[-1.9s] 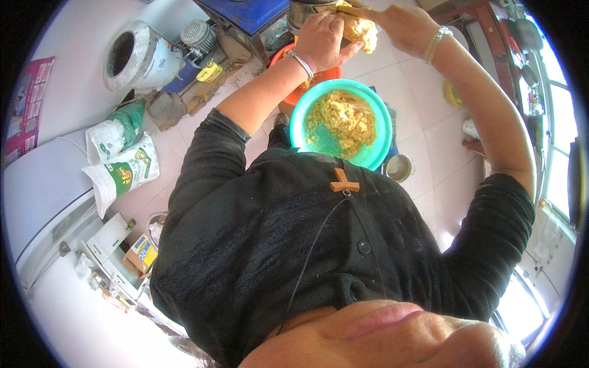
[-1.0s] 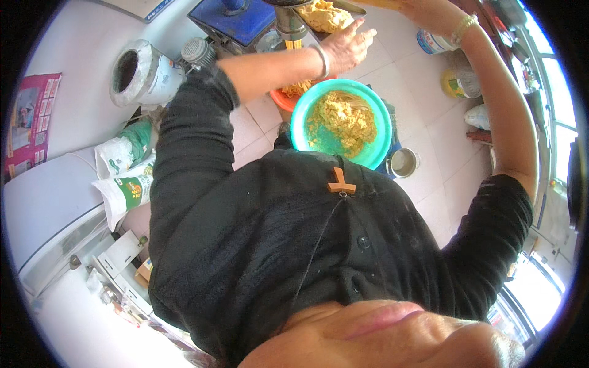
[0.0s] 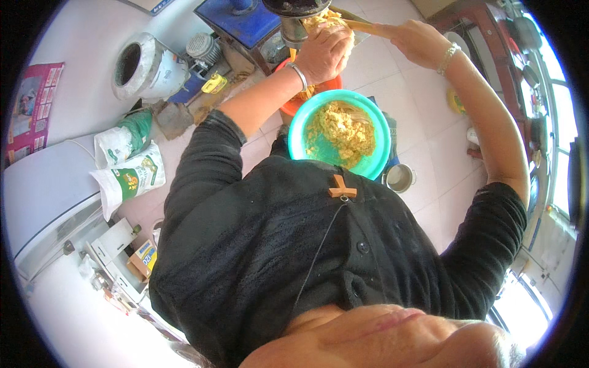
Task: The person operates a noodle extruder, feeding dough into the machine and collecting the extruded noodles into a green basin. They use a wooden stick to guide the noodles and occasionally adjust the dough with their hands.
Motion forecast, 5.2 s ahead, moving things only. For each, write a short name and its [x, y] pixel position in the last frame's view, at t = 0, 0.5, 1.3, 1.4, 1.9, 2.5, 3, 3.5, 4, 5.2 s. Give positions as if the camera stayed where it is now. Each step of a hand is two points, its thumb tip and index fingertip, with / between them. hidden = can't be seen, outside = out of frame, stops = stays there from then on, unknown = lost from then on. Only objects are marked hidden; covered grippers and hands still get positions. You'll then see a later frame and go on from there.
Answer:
wooden stick: [368, 28] [358, 24] [358, 23] [355, 22] [359, 21] [355, 21] [356, 20] [359, 15] [373, 30] [362, 25]
lump of yellow dough: [329, 26] [325, 25] [329, 24] [329, 24] [326, 24] [330, 29] [329, 28] [340, 28] stops
left hand: [346, 56]/[353, 37] [348, 57]/[352, 44] [350, 46]/[352, 42] [349, 47]/[352, 44] [349, 63]/[354, 39] [340, 70]/[349, 45] [341, 69]/[349, 44] [340, 65]/[344, 41] [348, 47]/[343, 23] [350, 52]/[343, 38]
right hand: [393, 37]/[372, 22] [382, 30]/[357, 17] [378, 29]/[361, 18] [373, 29]/[356, 17] [383, 25]/[363, 13] [375, 32]/[354, 16] [377, 27]/[361, 16] [363, 16]/[334, 9] [404, 40]/[385, 23] [384, 33]/[370, 20]

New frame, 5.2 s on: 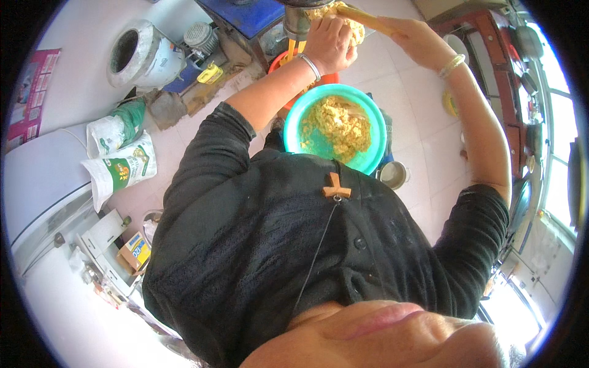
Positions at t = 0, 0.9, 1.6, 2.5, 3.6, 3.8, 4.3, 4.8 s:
wooden stick: [368, 20] [369, 20] [361, 14] hidden [397, 183] [431, 149] [365, 22] [356, 18]
left hand: [353, 47]/[348, 32] [354, 46]/[351, 33] [355, 45]/[352, 33] [355, 48]/[357, 36] [326, 40]/[320, 12] [335, 46]/[327, 17] [342, 54]/[335, 28] [355, 52]/[355, 34]
right hand: [390, 30]/[376, 16] [390, 36]/[374, 17] [379, 30]/[351, 9] [417, 71]/[406, 49] [396, 187]/[397, 187] [431, 168]/[433, 155] [395, 43]/[379, 22] [378, 28]/[353, 13]

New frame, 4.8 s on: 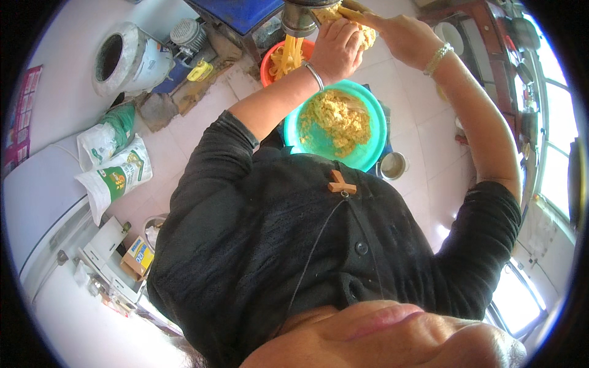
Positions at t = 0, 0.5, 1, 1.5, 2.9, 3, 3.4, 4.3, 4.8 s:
wooden stick: [363, 17] [364, 13] [384, 32] [372, 21] [370, 18] [375, 19] [387, 38] [382, 31] [380, 27]
lump of yellow dough: [354, 29] [353, 26] [343, 23] [342, 22] [344, 22] [346, 22] [346, 24] [340, 21] [337, 20]
left hand: [360, 52]/[361, 33] [361, 55]/[363, 33] [360, 61]/[364, 34] [362, 52]/[366, 35] [364, 56]/[369, 28] [364, 57]/[370, 29] [359, 37]/[361, 16] [354, 45]/[360, 22] [361, 49]/[365, 27]
right hand: [385, 28]/[359, 11] [398, 20]/[370, 1] [414, 52]/[396, 28] [398, 42]/[378, 19] [389, 21]/outside [393, 22]/outside [418, 63]/[407, 38] [392, 35]/[362, 12] [396, 43]/[387, 27]

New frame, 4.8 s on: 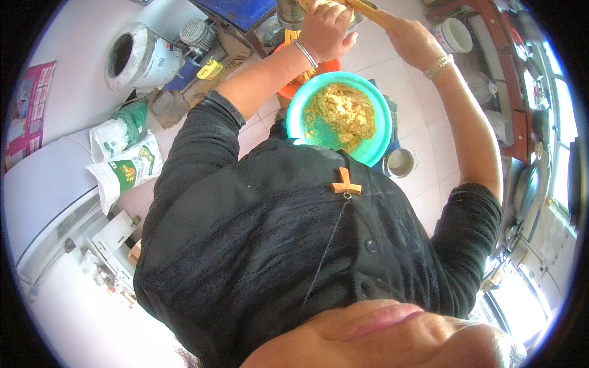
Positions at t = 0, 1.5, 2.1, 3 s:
wooden stick: [371, 13] [355, 7] [343, 2] outside
right hand: [389, 28]/[379, 13] [382, 22]/outside [366, 10]/outside [356, 6]/outside

